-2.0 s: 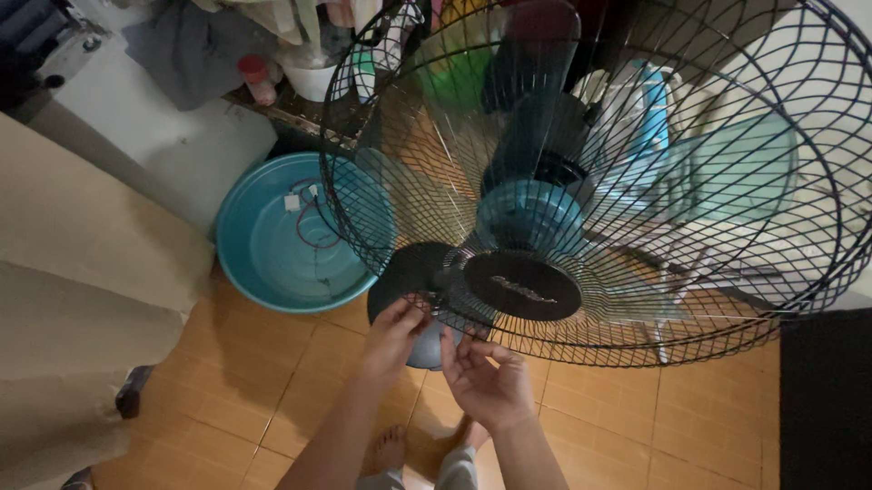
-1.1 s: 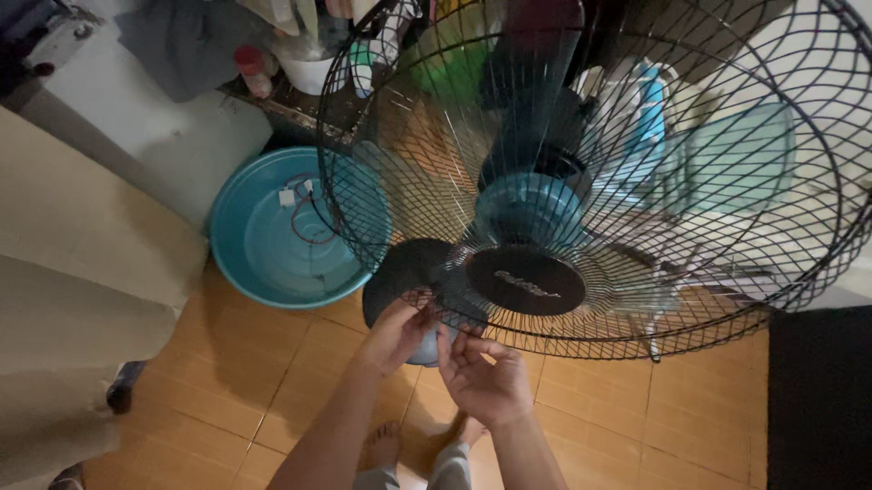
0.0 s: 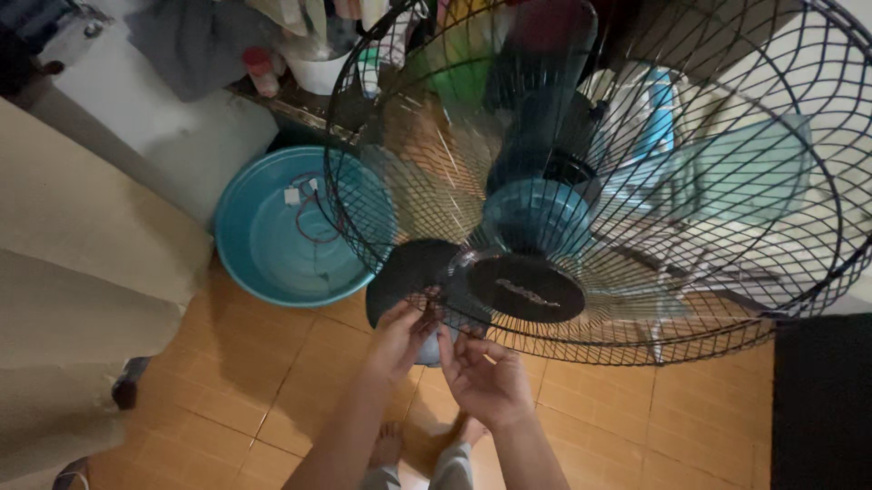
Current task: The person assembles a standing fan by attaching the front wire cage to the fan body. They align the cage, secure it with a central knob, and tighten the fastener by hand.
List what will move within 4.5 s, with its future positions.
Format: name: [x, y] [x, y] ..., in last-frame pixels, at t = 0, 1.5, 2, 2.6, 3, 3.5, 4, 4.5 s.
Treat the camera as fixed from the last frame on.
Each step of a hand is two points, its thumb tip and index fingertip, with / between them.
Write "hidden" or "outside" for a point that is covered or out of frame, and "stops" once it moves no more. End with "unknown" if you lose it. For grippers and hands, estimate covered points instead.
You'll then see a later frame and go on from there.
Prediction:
black standing fan with wire cage: [537, 218] [532, 222] [525, 223] stops
left hand: [421, 306]/[431, 296] [423, 316]/[419, 295] [421, 310]/[428, 312] [425, 323]/[422, 313] [407, 304]/[419, 308] [425, 321]/[423, 303] [420, 313]/[423, 313] [419, 319]/[420, 307]

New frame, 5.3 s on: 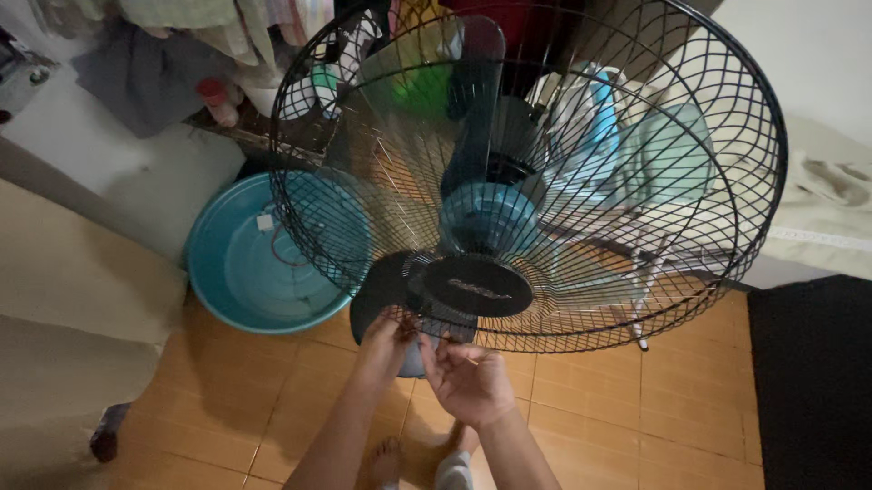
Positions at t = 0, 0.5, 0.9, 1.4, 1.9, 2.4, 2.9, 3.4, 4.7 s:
black standing fan with wire cage: [488, 218] [491, 220] [484, 233] [476, 230] [477, 219] [477, 220] [435, 218] [524, 173] [524, 173]
small black wire tie: hidden hidden hidden hidden [718, 188] [718, 188] [718, 188] [699, 186] outside
left hand: [396, 314]/[403, 311] [376, 316]/[392, 300] [386, 314]/[392, 300] [276, 213]/[295, 192] [286, 144]/[286, 111] [289, 150]/[286, 123] [258, 129]/[265, 118] outside outside
right hand: [452, 346]/[449, 340] [458, 350]/[451, 343] [457, 354]/[454, 346] [561, 345]/[548, 335] [695, 282]/[656, 259] [683, 289]/[654, 270] [665, 211]/[644, 214] [670, 190]/[678, 188] [834, 162]/[806, 164]

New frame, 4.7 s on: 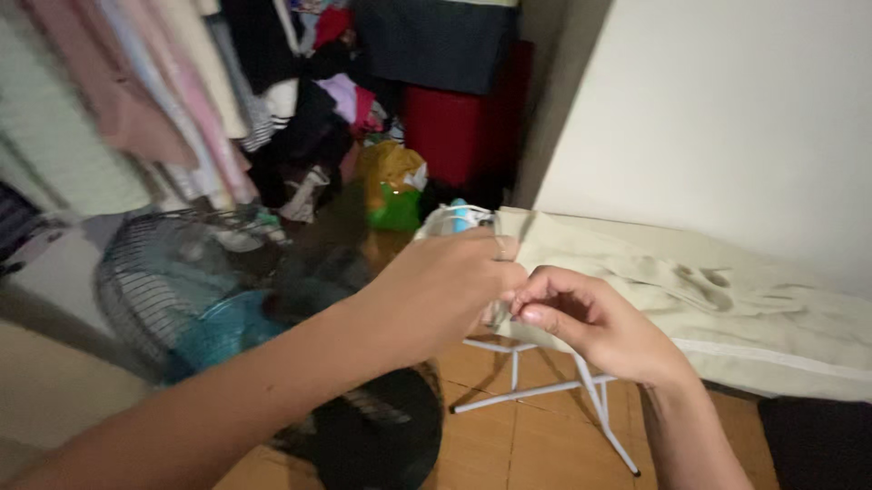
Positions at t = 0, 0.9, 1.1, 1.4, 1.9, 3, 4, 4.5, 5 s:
black standing fan with wire cage: [259, 327] [258, 359] [272, 353] [282, 359] [287, 347] [286, 345] [285, 336] [284, 343] [285, 347]
small black wire tie: [515, 308] [397, 438] [416, 433] [430, 448] [445, 423] [450, 418] [448, 413] [446, 421] [451, 430]
left hand: [491, 308]/[506, 301] [353, 480]/[348, 472] [394, 469]/[382, 465] [415, 478]/[408, 479] [433, 445]/[423, 455] [448, 421]/[439, 418] [440, 409]/[445, 399] [438, 409]/[446, 403] [450, 424]/[450, 408]
right hand: [524, 312]/[514, 311] [454, 398]/[448, 402] [453, 398]/[449, 397] [448, 387]/[444, 381] [450, 373]/[440, 368] [455, 387]/[446, 373] [457, 386]/[450, 384] [452, 399]/[447, 403] [452, 394]/[442, 402]

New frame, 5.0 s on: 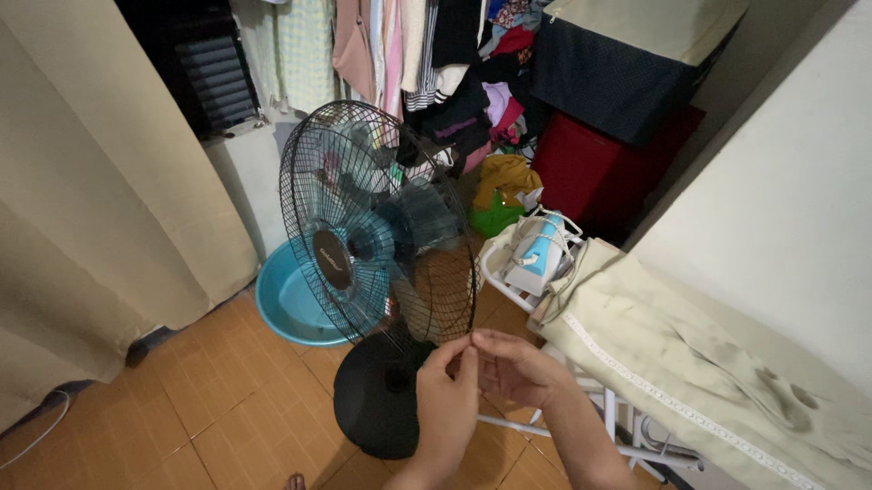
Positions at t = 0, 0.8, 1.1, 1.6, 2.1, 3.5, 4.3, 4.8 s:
left hand: [470, 346]/[474, 340] [465, 372]/[478, 350] [458, 353]/[472, 344] [474, 334]/[481, 335] [473, 334]/[480, 334] [458, 357]/[477, 366] [470, 331]/[484, 338] [471, 331]/[479, 341]
right hand: [480, 334]/[468, 341] [471, 341]/[472, 343] [487, 342]/[490, 329] [487, 341]/[490, 331] [515, 336]/[497, 326] [490, 344]/[495, 335] [493, 325]/[483, 327] [486, 321]/[478, 336]

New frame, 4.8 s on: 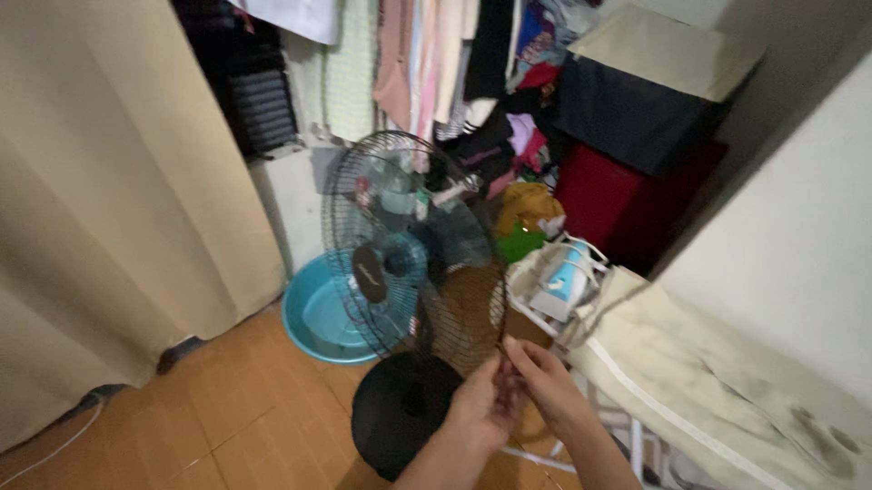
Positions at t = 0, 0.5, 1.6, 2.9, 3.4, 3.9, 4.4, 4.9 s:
right hand: [512, 343]/[504, 357] [504, 348]/[504, 356] [511, 356]/[516, 334] [519, 336]/[509, 348] [509, 348]/[504, 358] [508, 364]/[518, 356] [538, 355]/[522, 346] [519, 347]/[506, 369]

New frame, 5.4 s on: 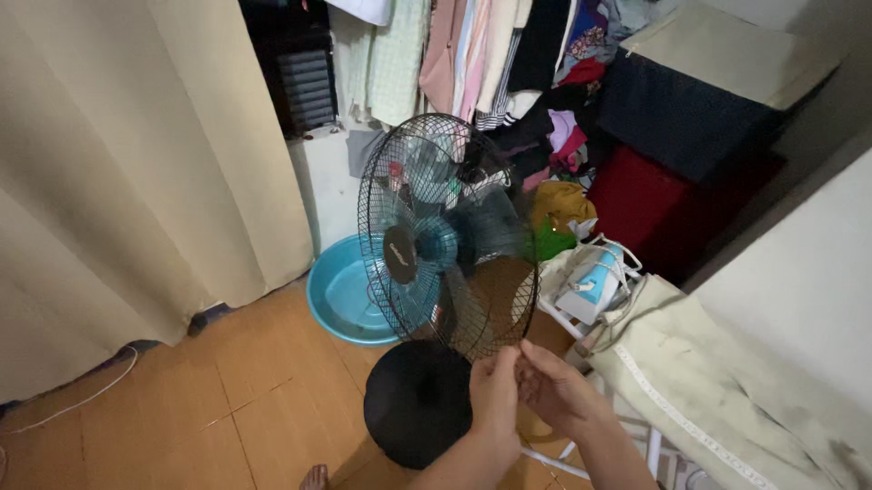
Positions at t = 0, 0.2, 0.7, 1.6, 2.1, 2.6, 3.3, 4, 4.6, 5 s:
left hand: [512, 349]/[522, 366] [500, 354]/[513, 359] [514, 342]/[523, 355] [498, 346]/[508, 343] [513, 328]/[513, 297] [525, 324]/[520, 294] [532, 322]/[524, 290] [525, 324]/[525, 292] [503, 337]/[509, 295] [438, 332]/[448, 285]
right hand: [531, 340]/[525, 357] [530, 344]/[530, 354] [534, 346]/[526, 356] [554, 333]/[546, 328] [543, 337]/[539, 330] [530, 351]/[530, 338] [535, 349]/[539, 332] [534, 351]/[537, 336] [539, 357]/[552, 335] [515, 358]/[528, 339]

